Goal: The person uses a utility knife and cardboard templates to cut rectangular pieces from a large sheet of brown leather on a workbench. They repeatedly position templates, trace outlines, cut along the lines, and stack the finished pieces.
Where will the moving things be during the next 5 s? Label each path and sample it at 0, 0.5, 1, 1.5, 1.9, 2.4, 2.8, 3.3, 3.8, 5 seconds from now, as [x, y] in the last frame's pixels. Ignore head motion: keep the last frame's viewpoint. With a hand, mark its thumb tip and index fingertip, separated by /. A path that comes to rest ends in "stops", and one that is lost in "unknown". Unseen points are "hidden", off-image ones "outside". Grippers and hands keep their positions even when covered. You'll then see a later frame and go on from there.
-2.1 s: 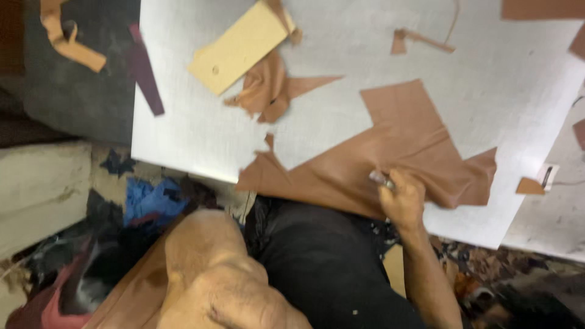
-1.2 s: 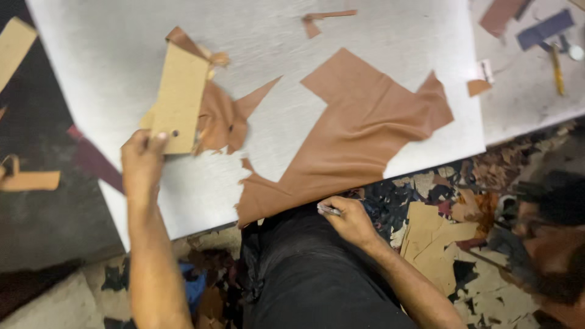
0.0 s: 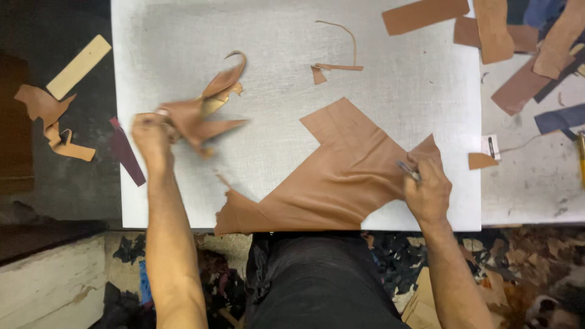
large brown leather sheet: [334, 178] [316, 173] [277, 150] [265, 157] [277, 154] [293, 140] stops
silver utility knife: [409, 171] [341, 107] [349, 89] [369, 178] [374, 172] [471, 116] [403, 51] [438, 2] [428, 73] [471, 52]
crumpled brown leather scrap: [194, 119] [146, 129] stops
brown leather strip: [425, 15] [425, 15] [425, 15] [425, 15] [425, 15] [425, 15] [420, 20] [386, 69] [349, 91] [349, 91]
brown leather strip: hidden hidden outside outside outside outside outside outside [399, 88] [439, 68]
tan leather strip: [494, 29] [494, 29] [494, 29] [494, 29] [494, 29] [494, 29] [494, 29] [494, 29] [494, 29] [394, 59]
brown leather strip: [498, 35] [498, 35] [498, 35] [498, 35] [498, 35] [498, 35] [498, 35] [498, 35] [498, 35] [493, 46]
left hand: [170, 110]/[166, 118] [231, 189]/[216, 192] [180, 174]/[172, 180] [201, 177]/[178, 162] [299, 172]/[281, 144] [342, 177]/[344, 143] [306, 102]/[295, 72] [349, 71]/[352, 64] [378, 108]/[378, 94] [381, 100]/[378, 84]
right hand: [411, 172]/[409, 160] [339, 117]/[346, 107] [347, 97]/[349, 82] [365, 181]/[373, 183] [376, 175]/[380, 171] [459, 119]/[465, 113] [415, 58]/[416, 39] [446, 20]/[442, 14] [413, 85]/[406, 78] [464, 70]/[463, 65]

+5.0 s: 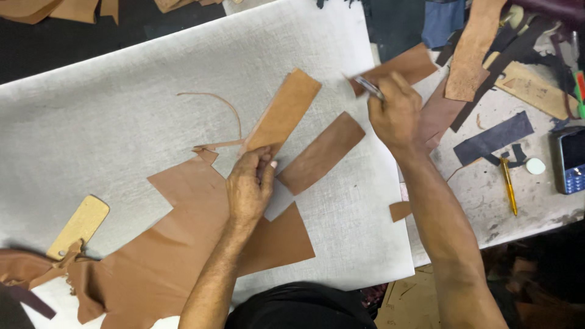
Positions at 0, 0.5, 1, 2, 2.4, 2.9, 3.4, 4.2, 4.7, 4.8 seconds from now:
silver utility knife: [369, 87] [390, 142] [448, 187] stops
tan leather strip: [284, 111] [281, 117] [281, 117] [281, 117] [281, 117] [281, 117] [281, 117] [296, 102] [326, 109] [319, 119]
brown leather strip: [395, 70] [334, 150] [344, 152] [323, 148] [322, 146] hidden hidden [298, 172] hidden hidden
brown leather strip: [441, 114] [441, 114] [441, 114] [374, 168] [344, 187] [324, 150] [321, 151] [327, 149] [333, 144] [333, 149]
left hand: [281, 164]/[273, 146] [299, 173]/[288, 173] [326, 192]/[320, 174] [283, 195]/[290, 185] [306, 209]/[299, 197] [298, 186]/[287, 182] [291, 173]/[279, 165] [286, 96]/[284, 94] [328, 139]/[331, 127] [324, 147]/[330, 136]
right hand: [372, 99]/[369, 94] [374, 147]/[378, 136] [334, 208]/[348, 178] [356, 200]/[346, 194] [382, 183]/[387, 176] [362, 140]/[368, 139] [356, 137]/[360, 131] [349, 140]/[353, 132] [373, 121]/[376, 105] [416, 112]/[424, 89]

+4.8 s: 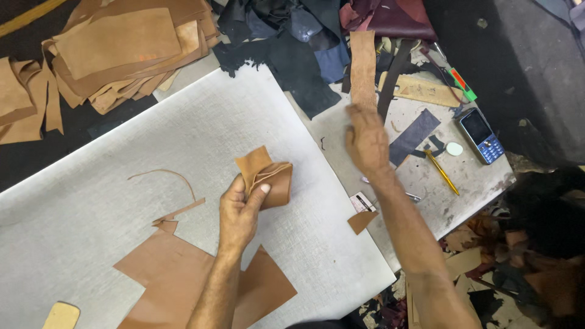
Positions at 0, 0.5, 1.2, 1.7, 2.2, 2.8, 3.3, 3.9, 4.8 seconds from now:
tan leather strip: [254, 164] [257, 197] [264, 110] stops
brown leather strip with rough tan back: [363, 71] [294, 218] [256, 159] [238, 169] stops
thick stack of tan leather pieces: [128, 53] [128, 53] [128, 53] [134, 47] [126, 38] [124, 27] [141, 152] [43, 240] [56, 224]
left hand: [269, 186]/[272, 175] [289, 216]/[293, 209] [198, 158]/[175, 134] [191, 79]/[154, 21] [149, 17]/outside [151, 35]/[145, 2] [147, 158]/[155, 135] [94, 239]/[85, 211] [78, 223]/[70, 208]
right hand: [342, 134]/[340, 115] [299, 211]/[286, 195] [292, 129]/[306, 102] [295, 143]/[307, 123] [206, 53]/[206, 54] [201, 35]/[194, 31] [183, 156]/[184, 129] [178, 229]/[171, 210] [160, 178]/[161, 172]

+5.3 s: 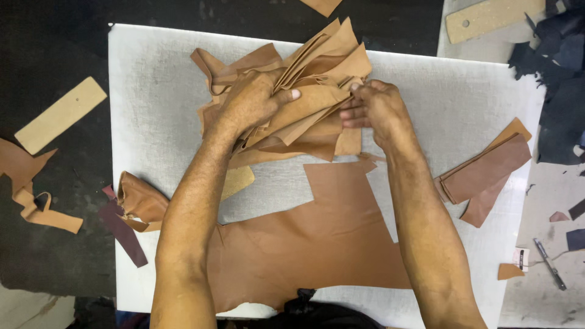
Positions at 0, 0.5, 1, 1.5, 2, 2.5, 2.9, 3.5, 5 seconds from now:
left hand: [300, 96]/[287, 81] [302, 114]/[289, 75] [305, 101]/[289, 85] [309, 119]/[289, 84] [300, 127]/[272, 117] [295, 110]/[281, 96] [287, 103]/[278, 75] [284, 100]/[278, 67] [295, 85]/[286, 93]
right hand: [356, 87]/[352, 98] [359, 105]/[363, 111] [365, 116]/[371, 104] [335, 94]/[340, 81] [319, 114]/[323, 122] [340, 115]/[338, 109] [364, 91]/[362, 86] [315, 69]/[321, 62] [349, 103]/[350, 104]

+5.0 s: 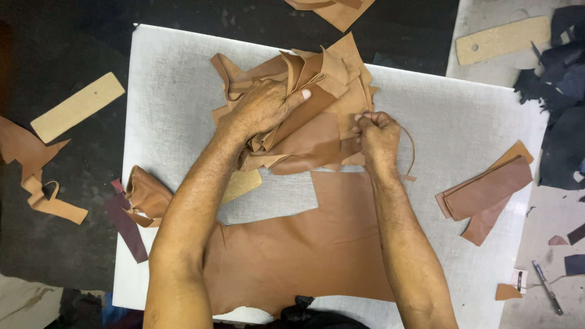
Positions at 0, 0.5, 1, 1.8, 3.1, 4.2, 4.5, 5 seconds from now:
left hand: [309, 94]/[298, 102] [311, 105]/[299, 104] [305, 114]/[296, 105] [299, 106]/[294, 83] [326, 140]/[319, 110] [277, 83]/[277, 72] [281, 101]/[277, 84] [306, 138]/[307, 113]
right hand: [358, 116]/[359, 117] [362, 114]/[370, 108] [352, 80]/[352, 77] [439, 56]/[411, 44] [371, 132]/[379, 113] [357, 121]/[362, 115] [340, 127]/[348, 115] [367, 201]/[371, 192]

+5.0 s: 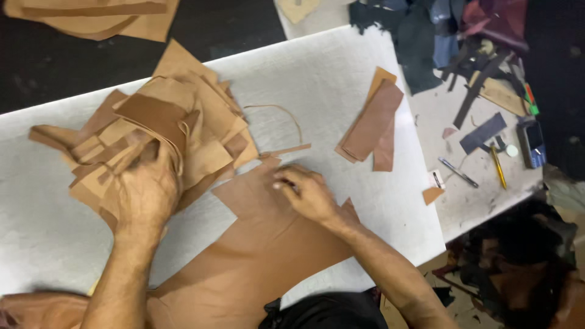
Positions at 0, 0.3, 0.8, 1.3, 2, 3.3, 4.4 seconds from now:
large brown leather sheet: [247, 251] [247, 251] [247, 251] [247, 251] [240, 273] [232, 267] [232, 267]
brown leather strip with rough tan back: [371, 122] [371, 121] [362, 195] [362, 217] [379, 176] [382, 235] [309, 241]
thick stack of tan leather pieces: [155, 133] [162, 155] stops
left hand: [184, 160]/[169, 135] [221, 183]/[204, 137] [315, 195]/[316, 188] [337, 207]/[330, 202] [277, 223]/[273, 222] [369, 239]/[361, 219] [287, 265]/[278, 252]
right hand: [280, 184]/[279, 174] [372, 148]/[372, 137] [351, 229]/[351, 224] [375, 190]/[381, 179] [415, 161]/[416, 159] [389, 221]/[379, 215] [366, 233]/[363, 223]

